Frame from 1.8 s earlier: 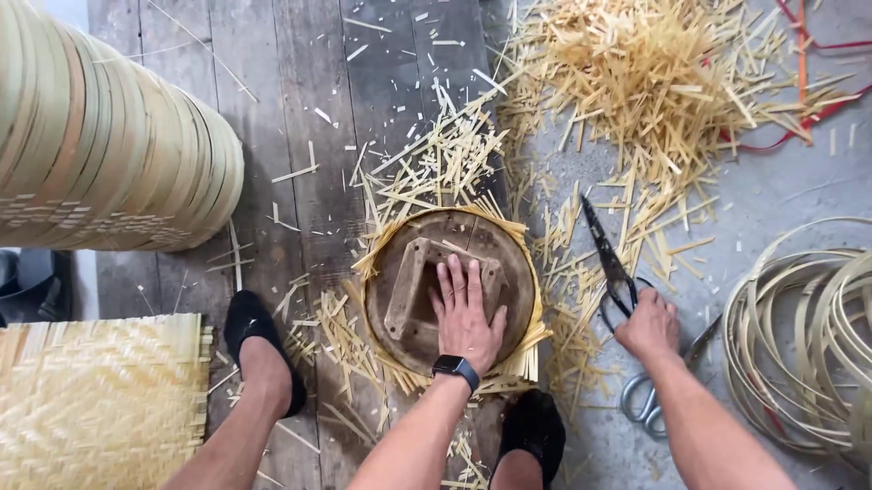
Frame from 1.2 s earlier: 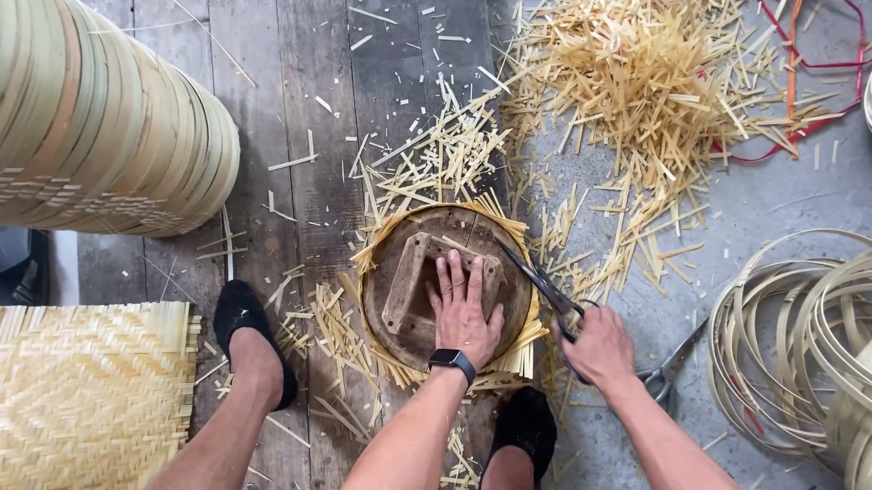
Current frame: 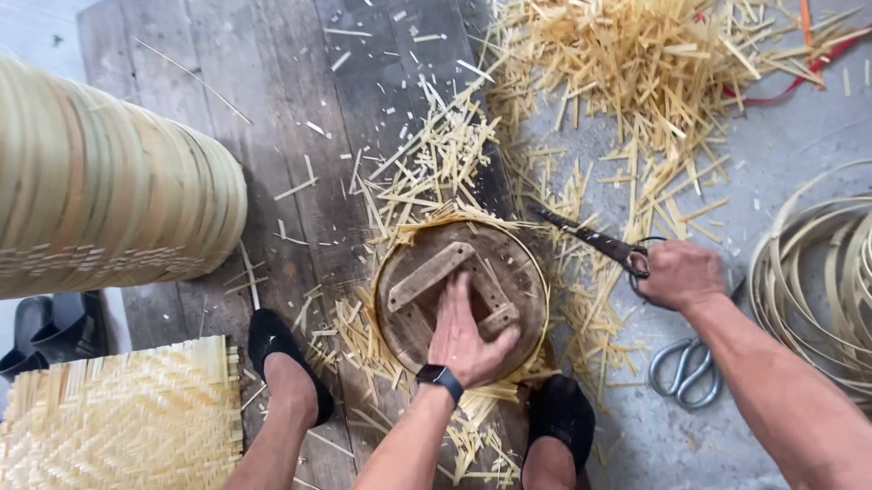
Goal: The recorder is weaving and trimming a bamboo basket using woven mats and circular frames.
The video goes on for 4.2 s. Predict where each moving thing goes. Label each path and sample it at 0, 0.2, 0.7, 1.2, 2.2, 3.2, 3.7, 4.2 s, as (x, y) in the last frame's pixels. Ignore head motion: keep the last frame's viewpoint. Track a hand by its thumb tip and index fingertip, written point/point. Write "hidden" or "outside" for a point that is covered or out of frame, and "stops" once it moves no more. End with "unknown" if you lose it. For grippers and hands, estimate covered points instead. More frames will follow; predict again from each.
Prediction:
round wooden mold: (461, 301) (455, 306) (469, 311) (470, 315) (466, 306) (468, 315) (467, 307) (474, 318)
black scissors: (609, 246) (564, 256) (567, 255) (546, 252) (546, 250) (540, 247) (576, 260) (603, 249)
round woven bamboo tray: (461, 302) (455, 306) (469, 311) (470, 315) (466, 306) (468, 315) (467, 307) (474, 318)
left hand: (505, 344)/(487, 275) (519, 304)/(453, 277) (519, 343)/(480, 282) (512, 366)/(491, 297) (532, 326)/(471, 272) (500, 370)/(501, 303) (514, 356)/(510, 314) (526, 332)/(461, 292)
right hand: (642, 270)/(656, 270) (585, 281)/(620, 256) (586, 274)/(606, 260) (576, 267)/(600, 254) (567, 269)/(596, 250) (569, 265)/(590, 247) (589, 286)/(618, 278) (628, 270)/(647, 290)

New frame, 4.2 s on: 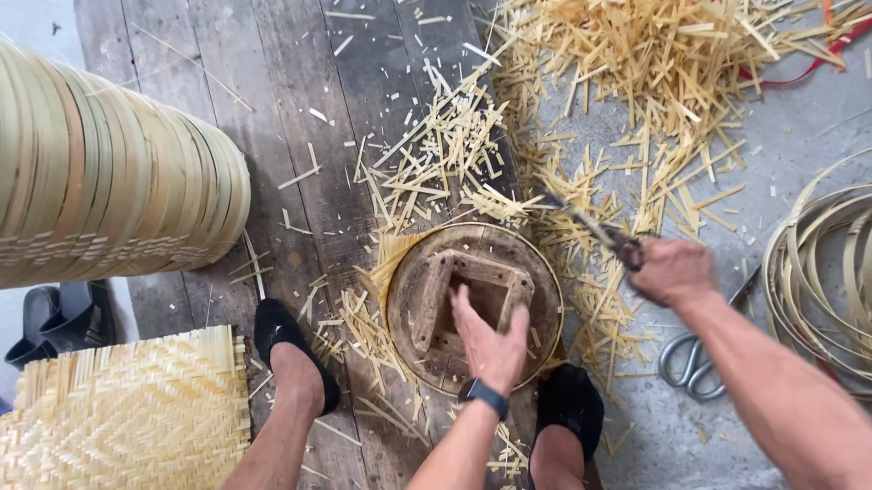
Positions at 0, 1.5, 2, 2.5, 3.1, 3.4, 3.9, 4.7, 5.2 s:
round wooden mold: (474, 308) (475, 301) (473, 309) (468, 310) (464, 322) stops
black scissors: (606, 235) (544, 231) (534, 230) (541, 243) (581, 232) (538, 240) (636, 224) (627, 233) (627, 233)
round woven bamboo tray: (474, 308) (474, 302) (472, 310) (467, 311) (464, 323) (465, 316) (466, 321) stops
left hand: (527, 321)/(461, 282) (520, 371)/(494, 299) (490, 385)/(498, 313) (463, 400)/(488, 337) (439, 384)/(480, 347) (446, 373)/(475, 353) (485, 265)/(482, 265) (515, 246)/(499, 245) (405, 268)/(401, 262)
right hand: (632, 256)/(652, 276) (576, 251)/(585, 237) (553, 249)/(580, 234) (575, 260)/(592, 229) (600, 254)/(634, 238) (583, 248)/(592, 249) (645, 266)/(686, 235) (543, 312)/(544, 315) (595, 301)/(589, 296)

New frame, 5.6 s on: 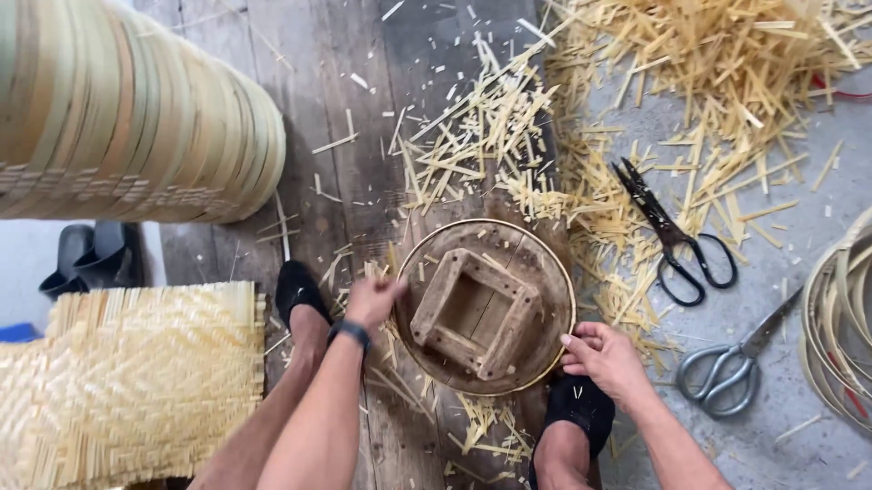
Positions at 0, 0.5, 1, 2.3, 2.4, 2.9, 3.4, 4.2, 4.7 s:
round wooden mold: (484, 306) (484, 306) (498, 291) (551, 321) (547, 333) (469, 326) stops
round woven bamboo tray: (484, 306) (502, 275) (502, 286) (452, 239) (465, 248) (504, 241) outside outside outside
square woven bamboo mat: (150, 374) (150, 374) (150, 374) (150, 374) (150, 374) (150, 374) (150, 374) (150, 374) (185, 369)
left hand: (405, 284)/(400, 288) (449, 331)/(446, 333) (432, 321)/(423, 317) (337, 209)/(357, 216) (358, 213)/(373, 221) (573, 331)/(575, 287) outside/(22, 91) (20, 190)/outside (287, 399)/(220, 381)
right hand: (566, 338)/(571, 332) (584, 316)/(587, 306) (586, 321)/(603, 306) (625, 295)/(560, 293) (607, 308)/(561, 306) (582, 359)/(578, 363) (594, 337)/(586, 349) (601, 332)/(600, 339) (609, 336)/(615, 340)

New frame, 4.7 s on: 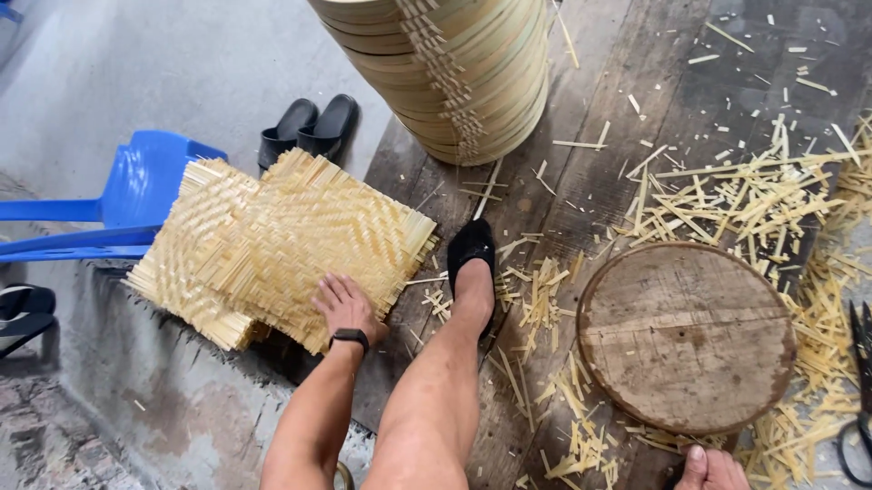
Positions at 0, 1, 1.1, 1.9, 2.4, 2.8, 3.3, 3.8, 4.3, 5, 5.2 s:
square woven bamboo mat: (324, 248) (679, 334) (661, 325) (763, 369) (678, 321) (649, 315) (646, 315) (722, 343) stops
left hand: (379, 326)/(338, 276) (600, 406)/(622, 394) (610, 332)/(603, 310) (707, 417)/(720, 410) (597, 293)/(575, 285) (595, 288)/(576, 273) (595, 289)/(570, 269) outside outside/(860, 409) (695, 237)/(722, 260) (684, 241)/(706, 279)
right hand: (700, 447)/(698, 455) (753, 399)/(755, 398) (750, 395)/(747, 393) (665, 375)/(687, 337) (686, 375)/(717, 336) outside outside outside outside outside outside

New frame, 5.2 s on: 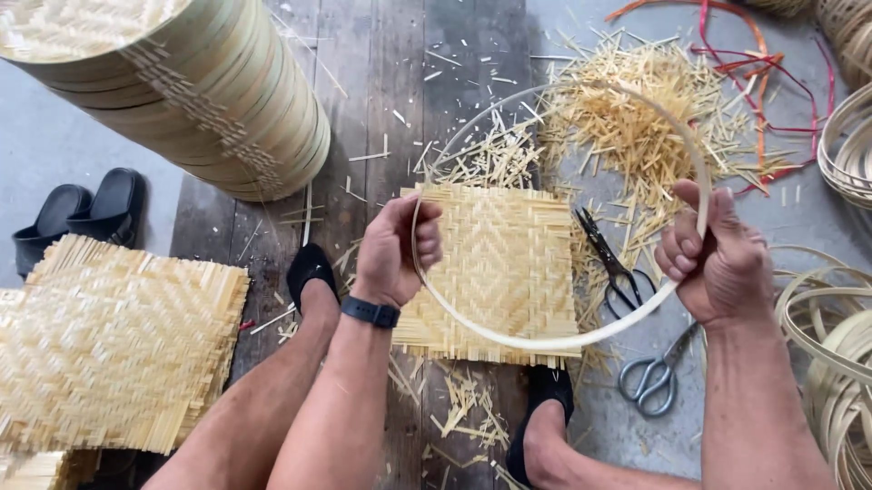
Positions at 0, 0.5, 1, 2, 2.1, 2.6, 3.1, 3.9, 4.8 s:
thin bamboo hoop: (560, 214) (550, 257) (534, 295) (544, 286) (543, 286) (545, 293) (524, 266) (556, 282) (474, 249)
left hand: (408, 192)/(432, 214) (418, 199)/(425, 224) (426, 207)/(422, 239) (420, 222)/(418, 250) (419, 222)/(417, 249) (415, 224)/(418, 248) (398, 226)/(422, 248) (435, 276)/(430, 312) (399, 256)/(393, 244)
right hand: (730, 192)/(679, 190) (682, 210)/(645, 230) (657, 226)/(625, 255) (666, 196)/(666, 230) (661, 195)/(663, 228) (644, 202)/(642, 221) (641, 211)/(612, 228) (704, 262)/(671, 287) (544, 254)/(543, 223)

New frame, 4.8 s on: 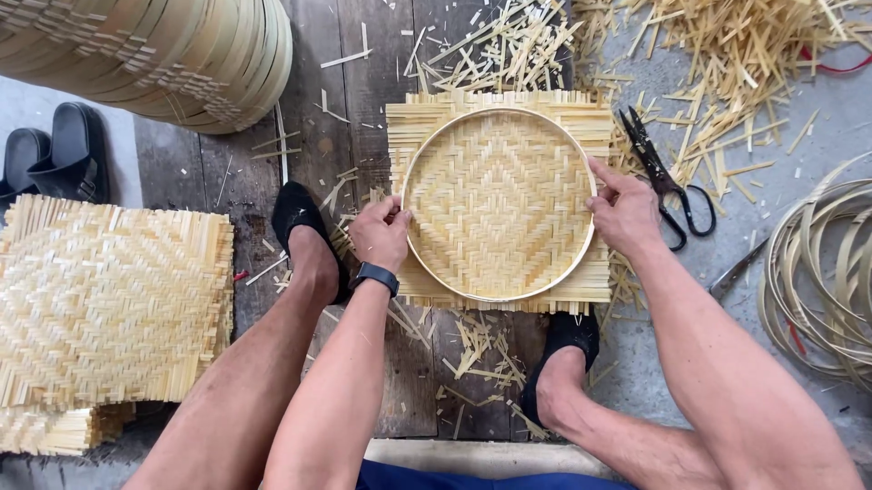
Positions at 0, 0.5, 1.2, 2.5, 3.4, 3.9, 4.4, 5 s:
square woven bamboo mat: (499, 201) (499, 201) (499, 201) (504, 243) (492, 232) (505, 227) (506, 208) (493, 223)
thin bamboo hoop: (499, 203) (492, 205) (490, 213) (501, 253) (491, 237) (505, 230) (506, 211) (493, 224)
left hand: (408, 213)/(399, 199) (404, 216)/(394, 203) (403, 221)/(396, 213) (509, 104)/(503, 121) (452, 129)/(442, 159) (427, 172)/(429, 204) (371, 194)/(373, 211) (385, 201)/(407, 200)
right hand: (591, 204)/(593, 160) (586, 198)/(592, 188) (584, 207)/(589, 198) (535, 127)/(534, 138) (562, 138)/(566, 157) (541, 126)/(547, 151) (760, 231)/(761, 227) (598, 222)/(581, 241)

